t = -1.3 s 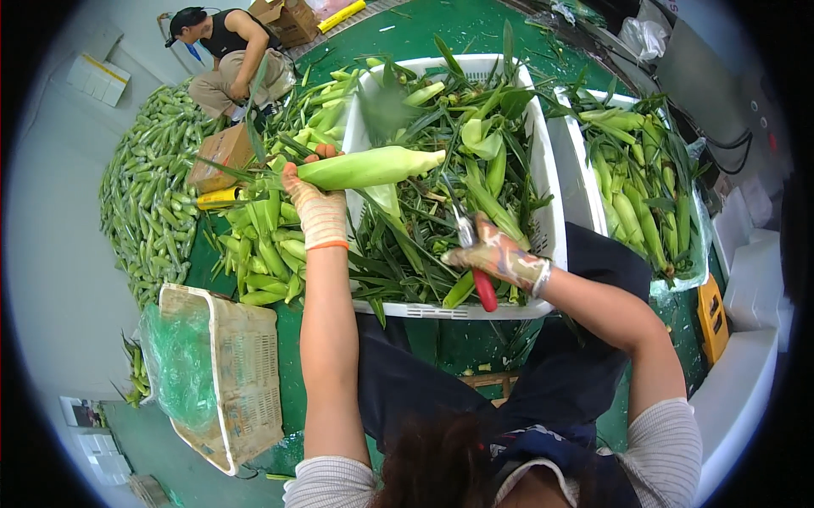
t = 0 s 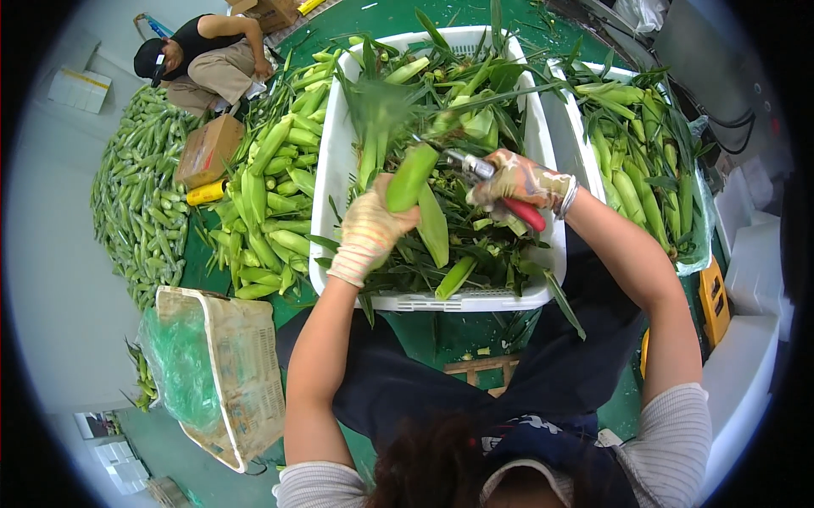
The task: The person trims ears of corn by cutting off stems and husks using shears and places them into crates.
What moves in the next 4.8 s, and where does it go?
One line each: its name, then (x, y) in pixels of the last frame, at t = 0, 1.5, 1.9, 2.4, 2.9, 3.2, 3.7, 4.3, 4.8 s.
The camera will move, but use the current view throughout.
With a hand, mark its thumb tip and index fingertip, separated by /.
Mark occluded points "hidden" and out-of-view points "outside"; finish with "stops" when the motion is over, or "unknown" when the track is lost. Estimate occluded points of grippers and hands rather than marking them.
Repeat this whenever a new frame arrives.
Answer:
red-handled shears: (490, 175) (667, 163) (630, 163) (500, 187) (441, 203) (475, 211) (488, 227) (450, 229) (481, 176)
green ear of corn: hidden (651, 129) (535, 165) (356, 154) (360, 156) (348, 181) (371, 200) (409, 198) (378, 221)
left hand: (416, 213)/(394, 178) (246, 109)/(250, 108) (510, 91)/(518, 72) (299, 129)/(305, 128) (280, 149)/(298, 150) (264, 143)/(295, 144) (262, 163)/(283, 178) (424, 198)/(414, 185) (396, 228)/(393, 196)
right hand: (471, 199)/(471, 193) (664, 165)/(678, 165) (629, 173)/(626, 136) (473, 205)/(493, 154) (414, 210)/(429, 199) (446, 229)/(472, 202) (468, 251)/(477, 229) (422, 258)/(437, 214) (475, 206)/(478, 198)

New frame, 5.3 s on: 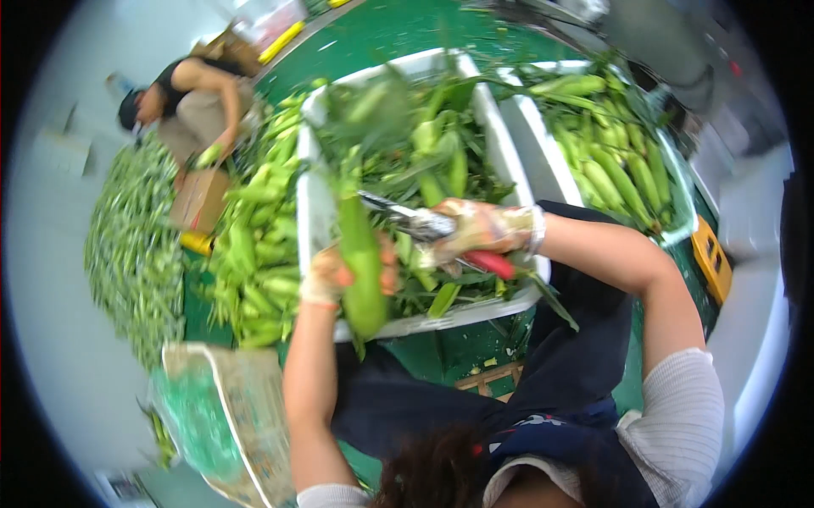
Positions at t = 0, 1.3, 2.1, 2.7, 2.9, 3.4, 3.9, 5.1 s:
red-handled shears: (435, 229) (466, 266) (396, 275) (454, 248) (419, 237) (448, 194) (422, 201) (650, 185)
green ear of corn: hidden (450, 173) (294, 237) (315, 236) (339, 220) (319, 238) (350, 243) hidden
left hand: (344, 279)/(378, 245) (441, 182)/(454, 184) (246, 227)/(258, 220) (259, 206)/(284, 203) (288, 191)/(312, 189) (305, 209)/(311, 204) (368, 254)/(341, 214) (186, 208)/(193, 207)
right hand: (427, 266)/(428, 255) (470, 237)/(459, 228) (385, 283)/(385, 278) (423, 271)/(437, 248) (410, 260)/(414, 222) (438, 207)/(453, 195) (418, 228)/(420, 215) (638, 190)/(651, 183)

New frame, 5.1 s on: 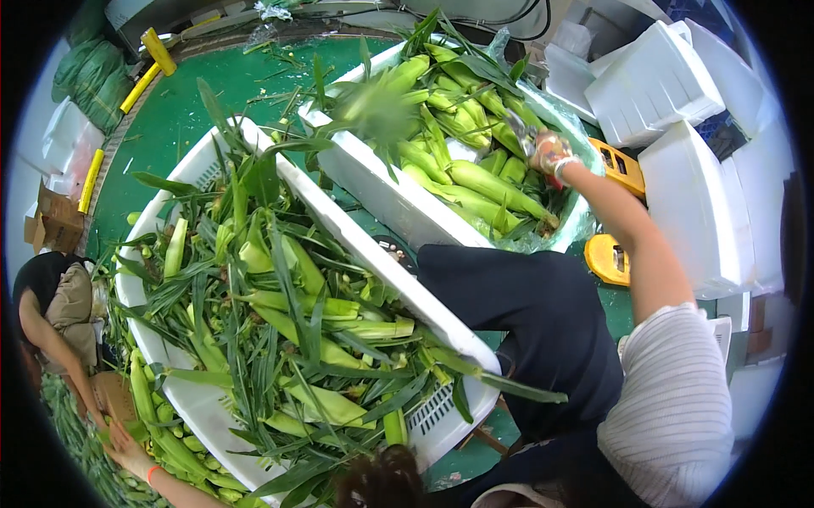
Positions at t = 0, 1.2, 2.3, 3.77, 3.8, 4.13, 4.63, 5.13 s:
red-handled shears: (530, 144) (337, 432) (431, 186) (299, 451) (289, 455) (342, 418) (307, 442) (319, 469)
green ear of corn: (511, 137) (238, 467) (161, 461) hidden hidden hidden hidden hidden
green ear of corn: hidden hidden hidden (205, 450) (206, 451) (212, 441) (233, 466) (271, 478)
left hand: (105, 451)/(108, 441) (256, 459)/(217, 438) (146, 493)/(146, 476) outside/(174, 496) outside/(174, 494) (168, 498)/(166, 481) (159, 481)/(168, 463) (166, 452)/(177, 427)
right hand: (519, 156)/(529, 140) (358, 465)/(319, 409) (433, 206)/(438, 194) (299, 478)/(296, 460) (289, 477)/(291, 464) (352, 445)/(350, 422) (312, 468)/(291, 424) outside/(304, 463)

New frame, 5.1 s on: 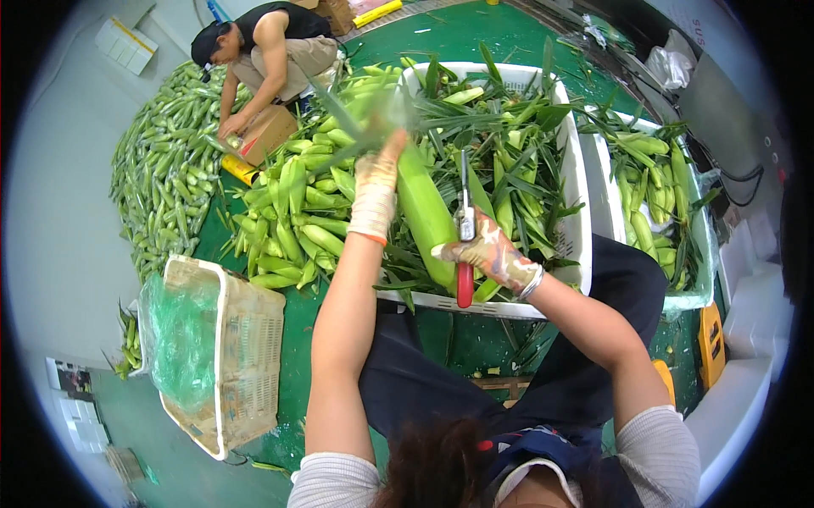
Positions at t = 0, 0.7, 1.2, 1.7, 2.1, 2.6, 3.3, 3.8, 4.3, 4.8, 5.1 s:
red-handled shears: (467, 229) (526, 198) (530, 164) (671, 202) (699, 188) (607, 160) (467, 224) (504, 208) (465, 202) (490, 227) (511, 211)
green ear of corn: (425, 210) (407, 221) (383, 204) (296, 133) hidden hidden hidden hidden hidden hidden hidden
green ear of corn: hidden hidden hidden (668, 163) (671, 180) (468, 172) (383, 167) (411, 192) (404, 194) (415, 223) (415, 248)
left hand: (396, 132)/(397, 143) (428, 196)/(431, 180) (369, 142)/(378, 149) (247, 118)/(265, 116) (492, 110)/(494, 97) (414, 108)/(419, 111) (299, 159)/(317, 167) (336, 151)/(323, 168) (356, 146)/(347, 150) (434, 202)/(428, 186) (435, 239)/(453, 227)
right hand: (434, 257)/(454, 224) (507, 217)/(516, 223) (515, 181)/(517, 199) (669, 199)/(679, 200) (686, 192)/(699, 178) (572, 172)/(597, 130) (451, 237)/(465, 231) (480, 220)/(496, 204) (437, 226)/(457, 187) (472, 257)/(481, 232) (504, 240)/(495, 232)

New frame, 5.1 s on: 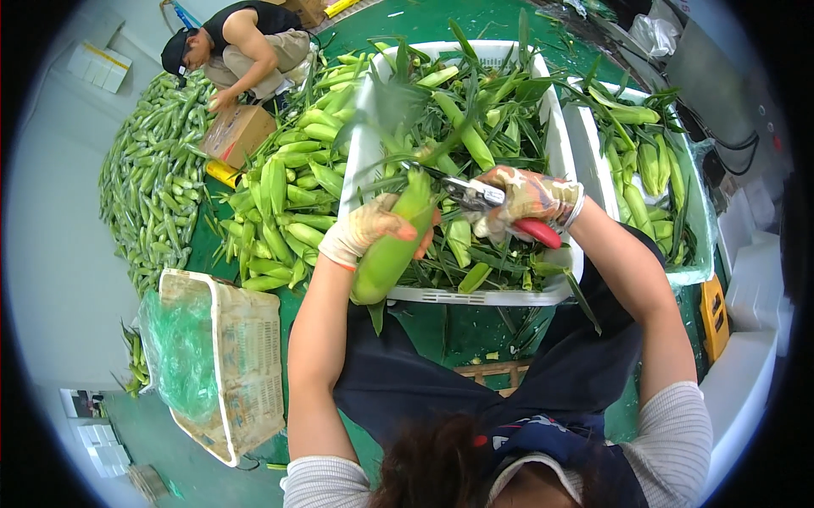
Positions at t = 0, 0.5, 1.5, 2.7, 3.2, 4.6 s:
red-handled shears: (493, 198) (477, 181) (572, 148) (658, 182) (654, 202) (485, 187)
green ear of corn: (394, 244) (397, 212) (279, 194) (274, 130) hidden hidden
green ear of corn: hidden hidden hidden (646, 171) (618, 162) (412, 144)
left hand: (412, 234)/(434, 218) (412, 196)/(406, 173) (215, 183)/(249, 159) (244, 117)/(256, 116) (441, 118)/(444, 120) (363, 126)/(375, 135)
right hand: (487, 230)/(478, 220) (443, 200)/(454, 188) (540, 168)/(545, 149) (652, 186)/(661, 191) (643, 205)/(658, 194) (462, 185)/(460, 189)

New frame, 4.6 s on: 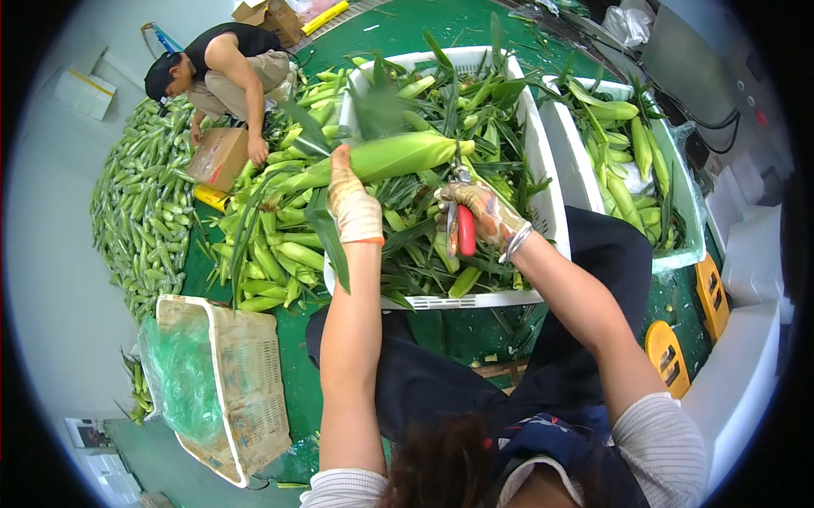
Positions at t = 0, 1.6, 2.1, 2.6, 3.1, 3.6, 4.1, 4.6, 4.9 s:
red-handled shears: (462, 193) (451, 221) (475, 199) (471, 208) (583, 130) (649, 165) (644, 159) (653, 186) (607, 176)
green ear of corn: (388, 157) (406, 212) (411, 202) (367, 214) (254, 173) (298, 136) hidden hidden hidden
green ear of corn: (641, 146) (641, 146) (641, 146) (641, 146) (641, 146) (638, 143) (632, 146) (631, 157) (539, 103)
left hand: (338, 144)/(351, 152) (381, 163)/(374, 153) (422, 224)/(399, 191) (380, 213)/(387, 187) (213, 170)/(223, 172) (261, 123)/(268, 126) (390, 188)/(390, 191) (380, 179)/(378, 187) (496, 118)/(474, 95)
right hand: (439, 194)/(438, 198) (425, 245)/(432, 220) (464, 227)/(461, 197) (462, 240)/(462, 225) (568, 139)/(571, 147) (643, 168)/(652, 169) (635, 160)/(654, 164) (638, 179)/(647, 179) (571, 190)/(595, 145)

